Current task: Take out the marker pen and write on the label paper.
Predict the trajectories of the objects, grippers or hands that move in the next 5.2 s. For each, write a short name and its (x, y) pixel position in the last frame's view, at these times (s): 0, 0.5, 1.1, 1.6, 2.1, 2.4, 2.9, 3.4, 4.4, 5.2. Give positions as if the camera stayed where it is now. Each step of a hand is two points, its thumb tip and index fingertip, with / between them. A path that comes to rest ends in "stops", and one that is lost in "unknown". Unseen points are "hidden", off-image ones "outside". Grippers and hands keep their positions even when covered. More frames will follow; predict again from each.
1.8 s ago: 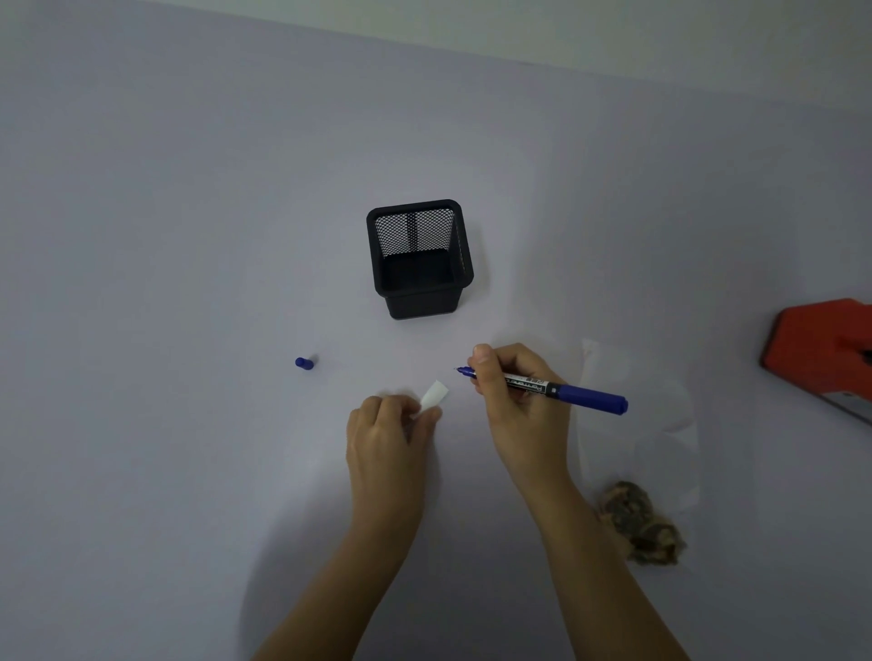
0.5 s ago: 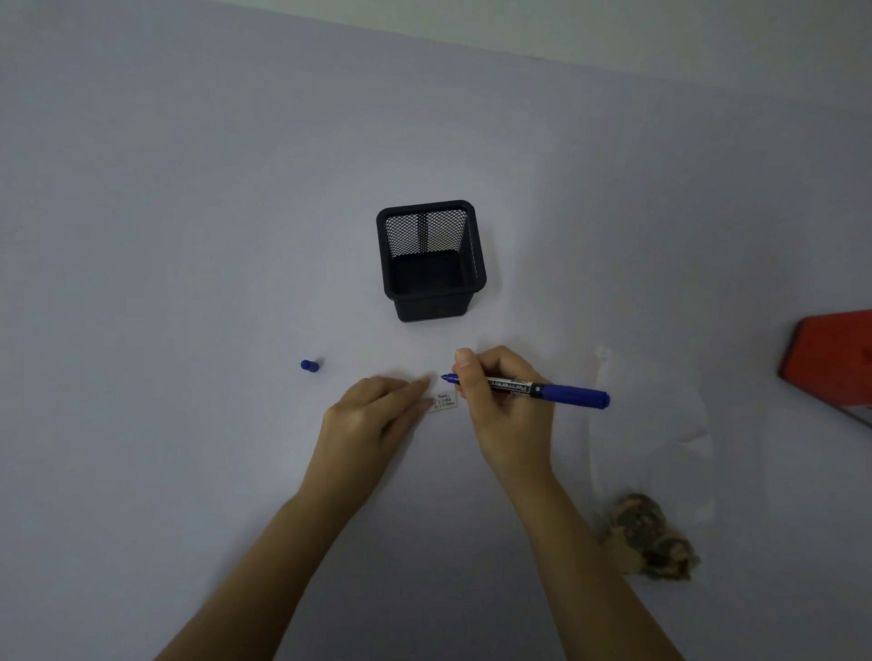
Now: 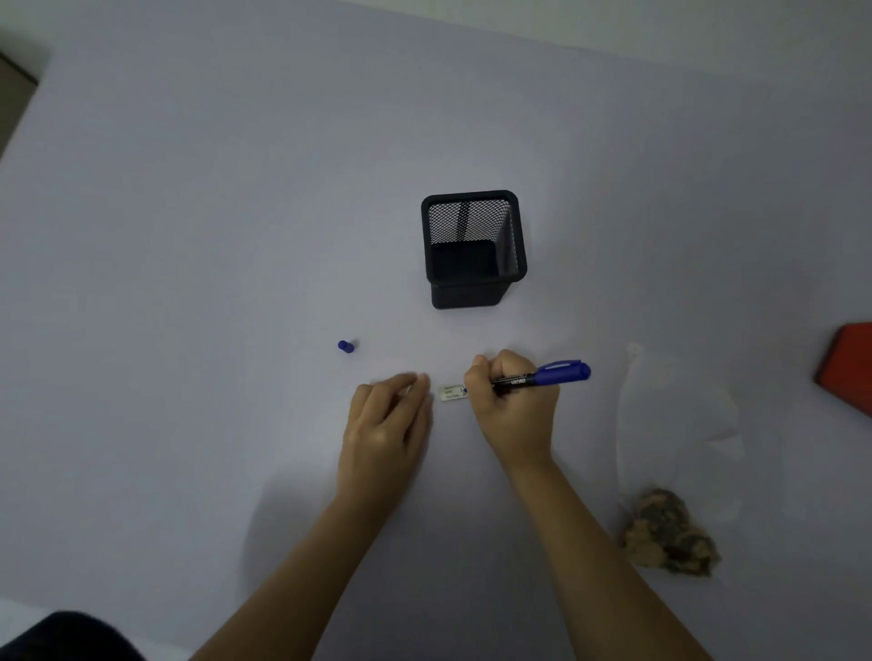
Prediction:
left hand: (420, 397)/(415, 375) (424, 399)/(419, 368) (431, 404)/(433, 381) stops

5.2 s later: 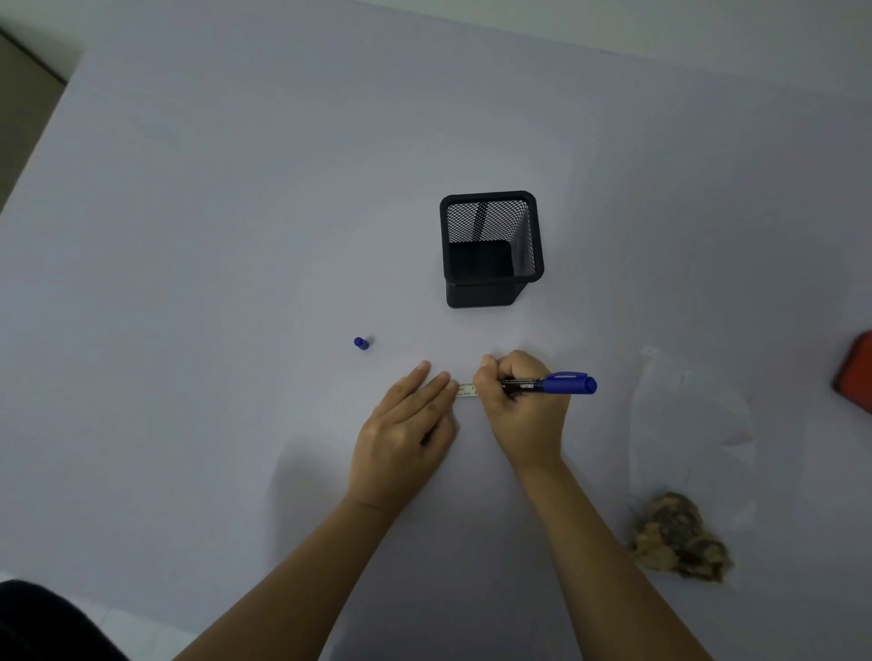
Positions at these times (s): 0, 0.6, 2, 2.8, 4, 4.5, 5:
blue marker pen: (538, 386) (541, 387) (545, 381) (632, 360) (569, 375) (571, 373) (527, 228)
small blue pen cap: (361, 342) (361, 342) (361, 342) (361, 342) (475, 375) (480, 375) (467, 273)
left hand: (444, 402)/(446, 380) (444, 403)/(446, 381) (445, 403)/(447, 381) (375, 350)/(352, 307) (466, 375)/(472, 368) (464, 360)/(479, 366) (428, 229)/(413, 194)
right hand: (488, 358)/(497, 391) (491, 360)/(497, 391) (499, 356)/(505, 390) (597, 321)/(558, 345) (574, 358)/(550, 361) (551, 364)/(545, 357) (553, 197)/(575, 157)

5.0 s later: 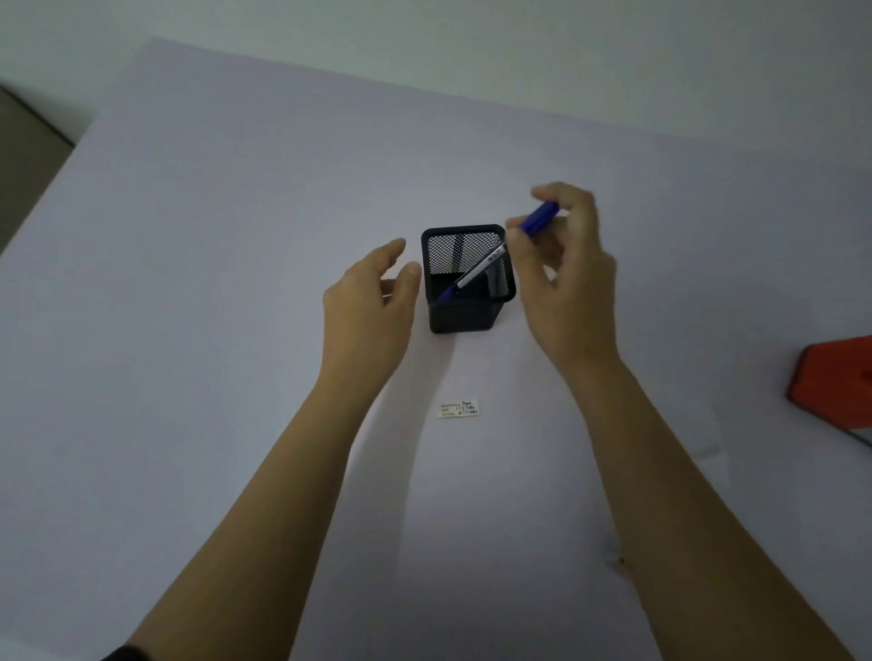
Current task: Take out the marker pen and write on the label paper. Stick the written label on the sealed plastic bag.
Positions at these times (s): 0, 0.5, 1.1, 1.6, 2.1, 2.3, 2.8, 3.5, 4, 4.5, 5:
blue marker pen: (496, 253) (468, 263) stops
small white printed label: (458, 409) (458, 409) (460, 418) (481, 401) (553, 432) (602, 450) (630, 437) (604, 493) (584, 542) hidden (630, 579)
left hand: (409, 256)/(396, 228) (375, 303)/(377, 283) (437, 418)/(437, 412) (457, 400)/(459, 382) (508, 420)/(513, 400) (544, 428)/(548, 414) (547, 401)/(573, 415) (494, 444)/(495, 368) (459, 441)/(509, 459) (487, 491)/(533, 532) (486, 435)/(547, 477)
right hand: (516, 226)/(532, 194) (531, 290)/(565, 240) (466, 419)/(469, 412) (485, 402)/(490, 392) (553, 421)/(561, 411) (581, 429)/(597, 426) (606, 413)/(615, 389) (577, 420)/(585, 385) (574, 446)/(569, 414) (593, 471)/(590, 444) (609, 466)/(608, 442)

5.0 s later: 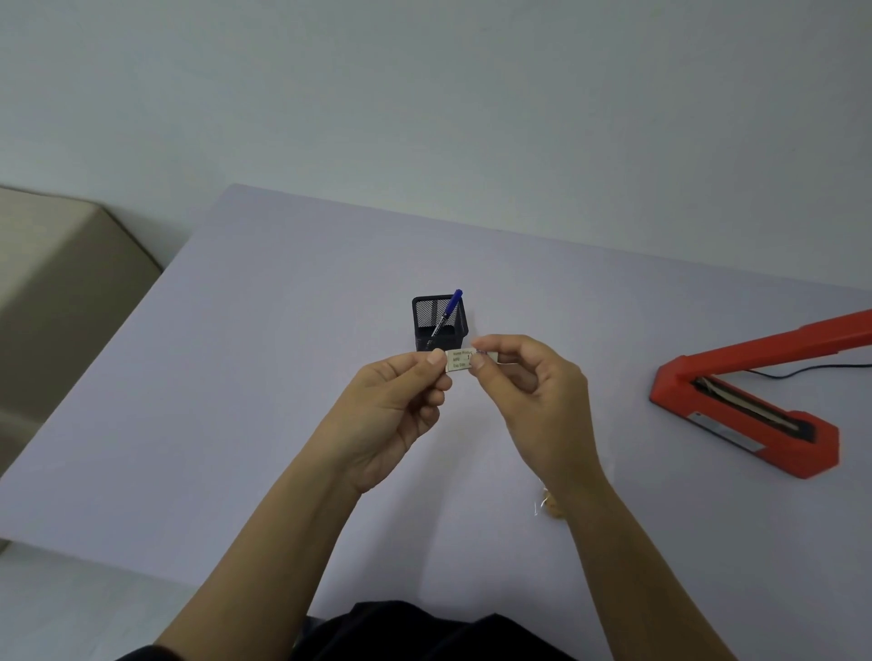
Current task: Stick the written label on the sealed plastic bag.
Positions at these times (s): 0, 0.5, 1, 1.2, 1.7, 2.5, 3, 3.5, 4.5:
small white printed label: (467, 360) (467, 356) (464, 360) (466, 354) (468, 382) (399, 373) (383, 405) (517, 399) (590, 424)
white label backing strip: hidden hidden hidden (449, 346) (470, 358) (442, 382) (422, 411) (412, 414) (412, 414)
left hand: (442, 353)/(460, 363) (417, 350)/(428, 347) (438, 358)/(441, 353) (442, 360)/(442, 358) (449, 362)/(449, 361) (380, 381)/(381, 382) (363, 413)/(368, 414) (507, 402)/(509, 404) (571, 420)/(577, 425)
right hand: (476, 358)/(471, 345) (477, 360)/(473, 347) (473, 363)/(469, 350) (473, 356)/(473, 338) (471, 372)/(463, 341) (453, 374)/(452, 376) (434, 395)/(439, 398) (591, 413)/(592, 396) (595, 437)/(599, 416)

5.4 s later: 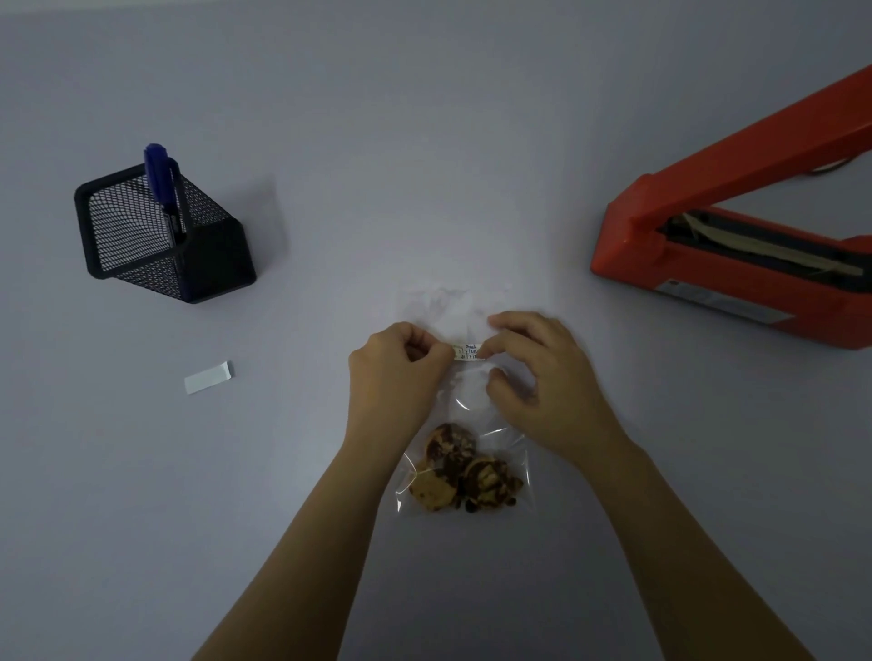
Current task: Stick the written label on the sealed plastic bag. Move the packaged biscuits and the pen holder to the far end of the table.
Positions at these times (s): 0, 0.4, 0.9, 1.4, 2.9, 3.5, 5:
small white printed label: (463, 352) (467, 352) (468, 352) (456, 349) (456, 349) (456, 349) (388, 52)
clear plastic bag of biscuits: (465, 403) (465, 403) (465, 403) (465, 403) (465, 403) (465, 403) (394, 112)
left hand: (441, 344)/(446, 354) (450, 340)/(444, 356) (453, 338)/(430, 347) (418, 337)/(423, 332) (438, 371)/(439, 339) (395, 375)/(368, 322) (337, 97)/(322, 95)
right hand: (497, 371)/(480, 352) (497, 371)/(481, 357) (497, 370)/(481, 354) (493, 370)/(481, 324) (485, 377)/(480, 332) (499, 397)/(531, 331) (398, 118)/(442, 84)

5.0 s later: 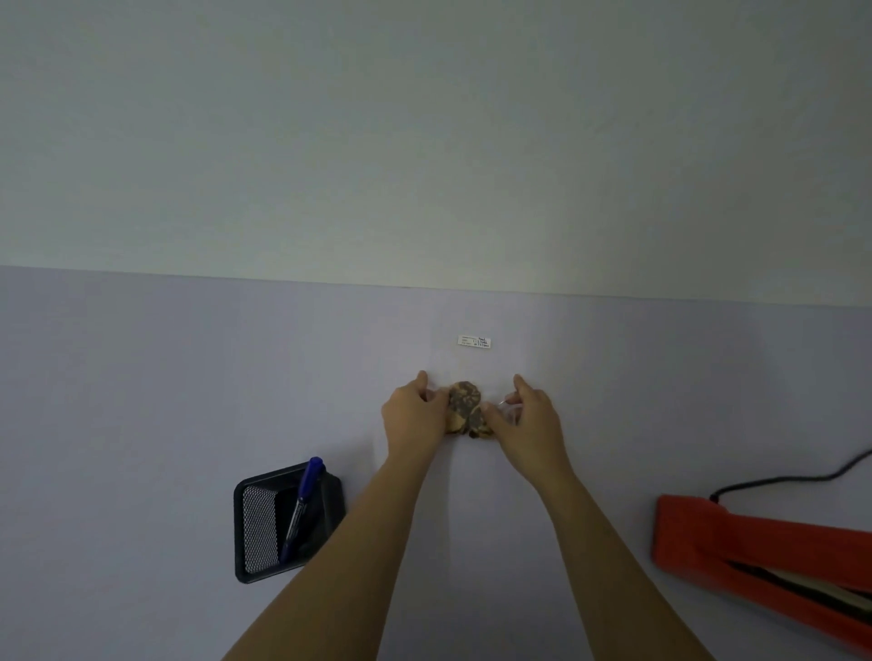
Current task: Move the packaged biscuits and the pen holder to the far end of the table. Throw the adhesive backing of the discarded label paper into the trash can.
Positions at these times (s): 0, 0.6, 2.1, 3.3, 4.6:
blue marker pen: (300, 510) (300, 510) (402, 265) (378, 290) (378, 290)
black mesh pen holder: (289, 522) (289, 522) (396, 281) (376, 297) (376, 297)
left hand: (440, 386)/(421, 371) (452, 391)/(424, 366) (423, 291)/(383, 248) outside/(254, 642) outside/(271, 657)
right hand: (486, 402)/(516, 371) (492, 412)/(538, 386) (434, 524)/(467, 469) outside/(353, 607) (317, 641)/(315, 639)

